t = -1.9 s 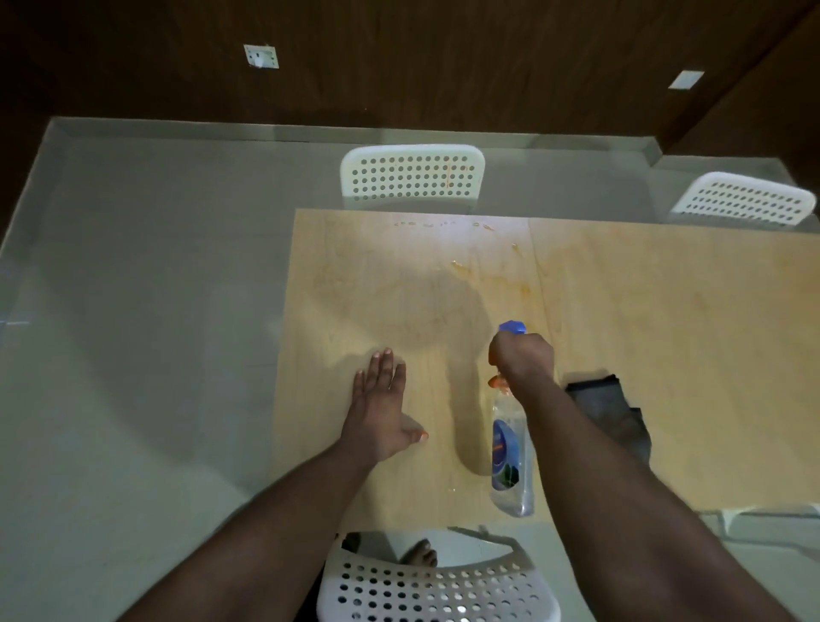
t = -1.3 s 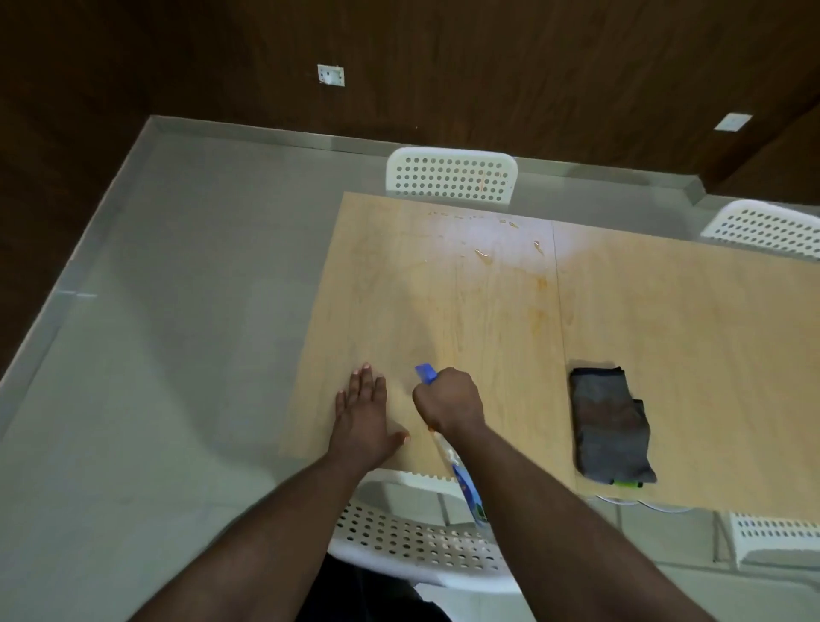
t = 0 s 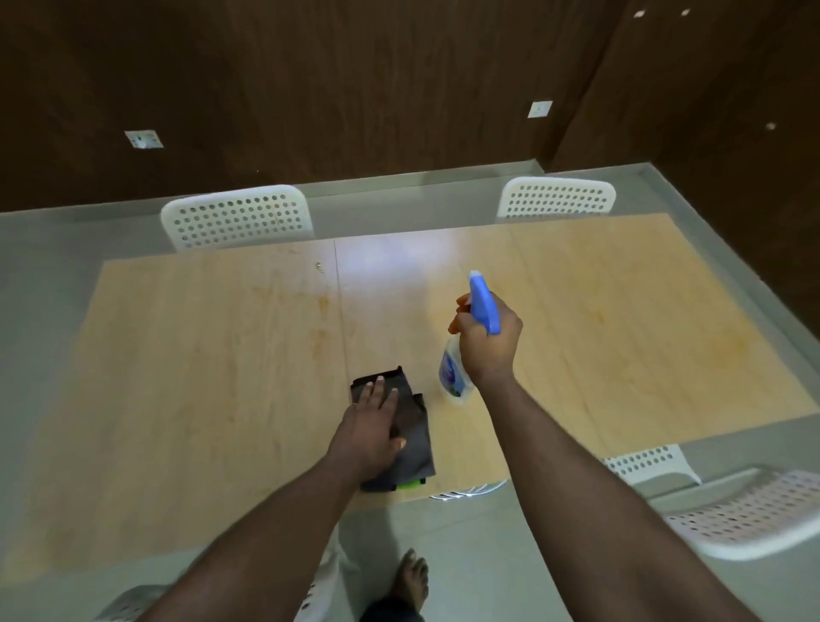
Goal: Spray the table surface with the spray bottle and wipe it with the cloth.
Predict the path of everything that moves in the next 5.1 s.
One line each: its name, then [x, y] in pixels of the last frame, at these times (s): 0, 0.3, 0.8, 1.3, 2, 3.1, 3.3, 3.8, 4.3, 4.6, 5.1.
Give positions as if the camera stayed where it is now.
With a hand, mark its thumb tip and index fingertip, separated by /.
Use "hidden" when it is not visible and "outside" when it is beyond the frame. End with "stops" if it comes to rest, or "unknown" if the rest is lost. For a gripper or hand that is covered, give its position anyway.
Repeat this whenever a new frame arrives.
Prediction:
clear spray bottle with blue nozzle: [464, 344] [487, 347] stops
dark gray cloth: [393, 430] [388, 430] [384, 431] [356, 461] [335, 389] [336, 344] [337, 368] [338, 294] [335, 277] [341, 324] [338, 317]
left hand: [403, 435]/[392, 382] [414, 438]/[400, 390] [414, 418]/[398, 383] [373, 438]/[362, 405] [352, 376]/[337, 347] [353, 324]/[351, 298] [357, 343]/[356, 316] [353, 276]/[356, 255] [350, 256]/[349, 236] [357, 302]/[363, 277] [356, 289]/[355, 266]
right hand: [462, 320]/[460, 313] [483, 328]/[484, 317] [473, 406]/[490, 395] [382, 389]/[379, 364] [382, 382]/[382, 354] [380, 309]/[373, 294] [382, 309]/[376, 292] [369, 302]/[373, 283] stops

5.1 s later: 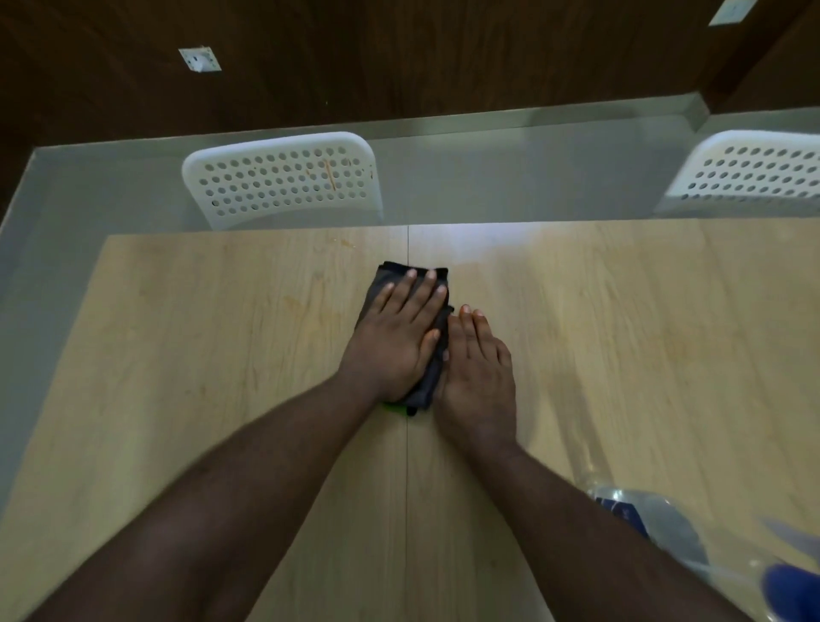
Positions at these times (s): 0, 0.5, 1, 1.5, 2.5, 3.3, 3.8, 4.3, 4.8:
dark gray cloth: [404, 337] [398, 304] [378, 275] [368, 311] [358, 611] outside [366, 384] [374, 336] [358, 323]
left hand: [435, 326]/[436, 283] [421, 286]/[404, 250] [399, 257]/[382, 225] [393, 299]/[380, 261] [393, 592]/[373, 526] [375, 620]/[360, 551] [394, 380]/[408, 334] [399, 334]/[415, 292] [381, 317]/[394, 276]
right hand: [447, 355]/[458, 312] [449, 359]/[459, 316] [450, 356]/[459, 314] [448, 359]/[458, 318] [444, 534]/[438, 478] [429, 532]/[433, 476] [429, 383]/[434, 341] stops

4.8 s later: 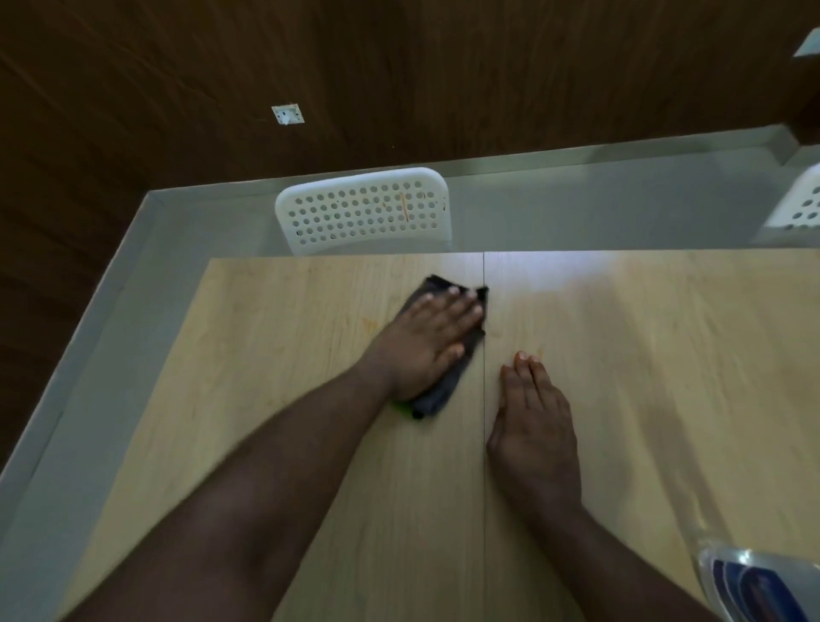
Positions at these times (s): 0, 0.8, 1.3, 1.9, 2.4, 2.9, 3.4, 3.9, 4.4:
dark gray cloth: [436, 346] [423, 563] outside outside outside outside outside outside outside
left hand: [460, 341]/[474, 301] [458, 556]/[459, 486] outside outside outside outside outside outside outside
right hand: [506, 410]/[511, 367] [505, 434]/[508, 396] [466, 603]/[461, 553] outside/[332, 606] outside/[202, 595] outside/[190, 596] outside/[188, 595] outside/[185, 597] outside/[189, 595]

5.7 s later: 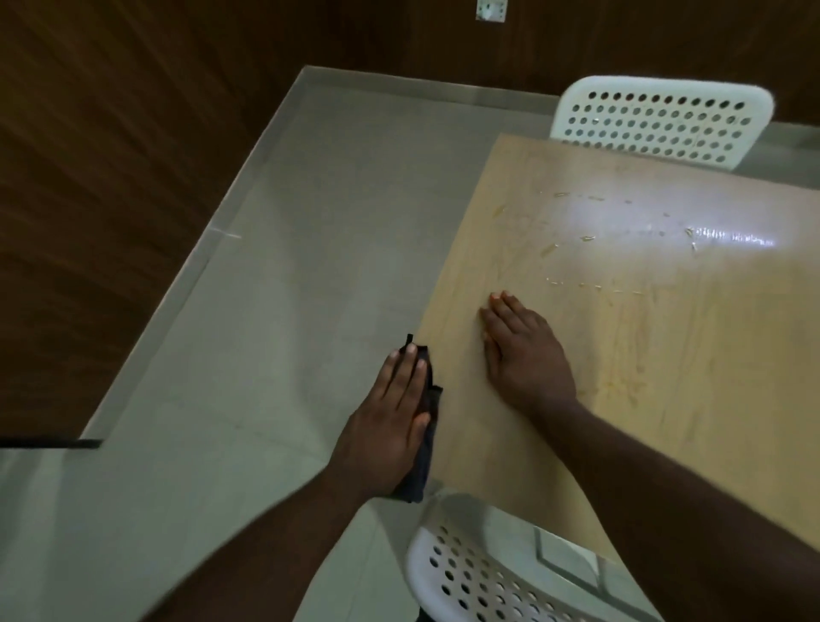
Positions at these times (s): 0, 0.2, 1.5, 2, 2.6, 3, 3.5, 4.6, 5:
dark gray cloth: [410, 421] [424, 363] [486, 201] [484, 204] [497, 179] [491, 208] [472, 252] [421, 392] [424, 424]
left hand: [424, 409]/[419, 360] [447, 347]/[441, 302] [508, 184]/[499, 155] [506, 194]/[502, 161] [526, 170]/[525, 139] [520, 201]/[525, 167] [502, 249]/[508, 211] [450, 388]/[451, 340] [464, 421]/[459, 368]
right hand: [488, 332]/[487, 304] [486, 333]/[487, 306] [524, 226]/[534, 205] [529, 224]/[543, 202] [546, 226]/[567, 208] [555, 228]/[583, 211] [567, 240]/[579, 216] [572, 316]/[584, 283] [573, 319]/[585, 284]

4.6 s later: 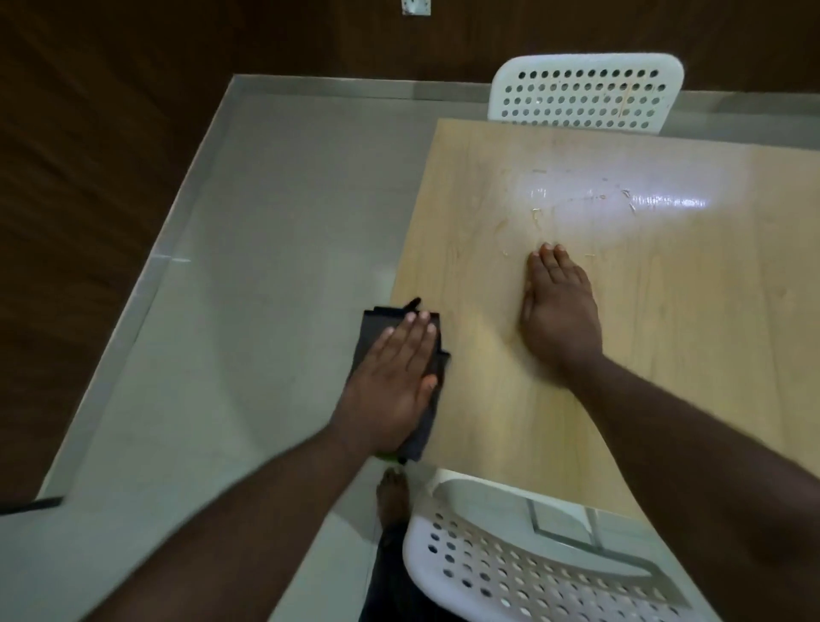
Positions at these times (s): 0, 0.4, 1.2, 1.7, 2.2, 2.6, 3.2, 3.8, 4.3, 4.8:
dark gray cloth: [397, 382] [404, 413] [427, 244] [462, 169] [469, 158] [468, 192] [446, 201] [450, 273] [430, 348] [435, 354]
left hand: [425, 373]/[420, 326] [443, 404]/[431, 352] [454, 230]/[443, 193] [496, 158]/[485, 127] [505, 149]/[497, 116] [503, 193]/[507, 157] [481, 189]/[473, 155] [487, 256]/[470, 217] [466, 331]/[447, 286] [474, 340]/[458, 295]
right hand: [532, 286]/[538, 253] [533, 288]/[540, 254] [571, 219]/[572, 198] [568, 201]/[574, 179] [567, 202]/[574, 180] [570, 200]/[576, 179] [570, 199]/[575, 178] [582, 257]/[580, 232] [598, 297]/[593, 270] [599, 299]/[595, 271]

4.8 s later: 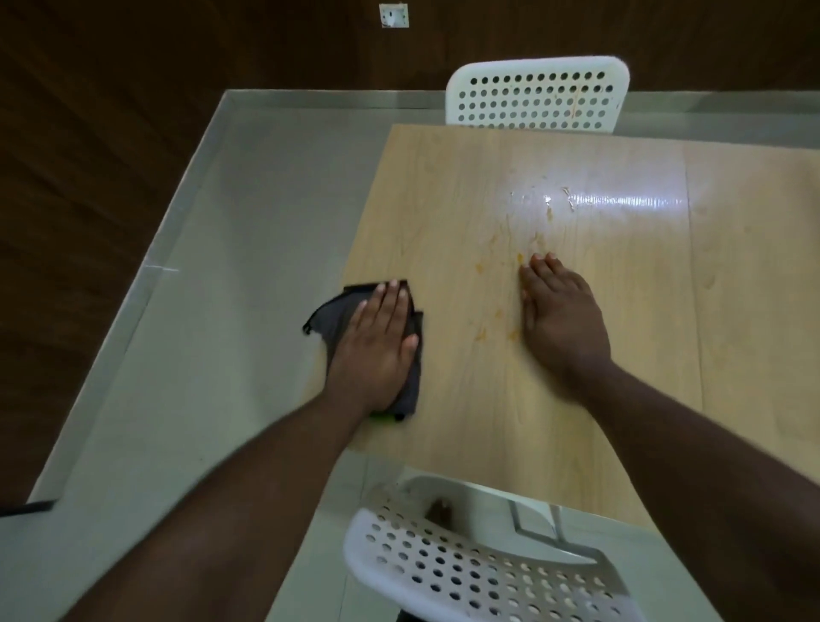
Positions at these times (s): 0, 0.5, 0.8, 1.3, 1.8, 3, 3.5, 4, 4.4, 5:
dark gray cloth: [372, 348] [397, 294] [467, 203] [478, 177] [496, 167] [476, 379] [481, 440] [501, 387] [483, 264] [495, 184]
left hand: [407, 333]/[395, 291] [433, 283]/[422, 245] [502, 191]/[492, 158] [514, 165]/[503, 134] [533, 155]/[523, 124] [521, 376]/[517, 324] [526, 434]/[514, 377] [547, 377]/[534, 326] [522, 250]/[508, 213] [534, 170]/[522, 139]
right hand: [529, 292]/[529, 265] [573, 257]/[571, 232] [580, 224]/[579, 198] [576, 221]/[581, 196] [577, 223]/[581, 198] [612, 311]/[606, 283] [626, 327]/[619, 293] [624, 329]/[621, 294] [620, 240]/[616, 217] [612, 224]/[611, 201]

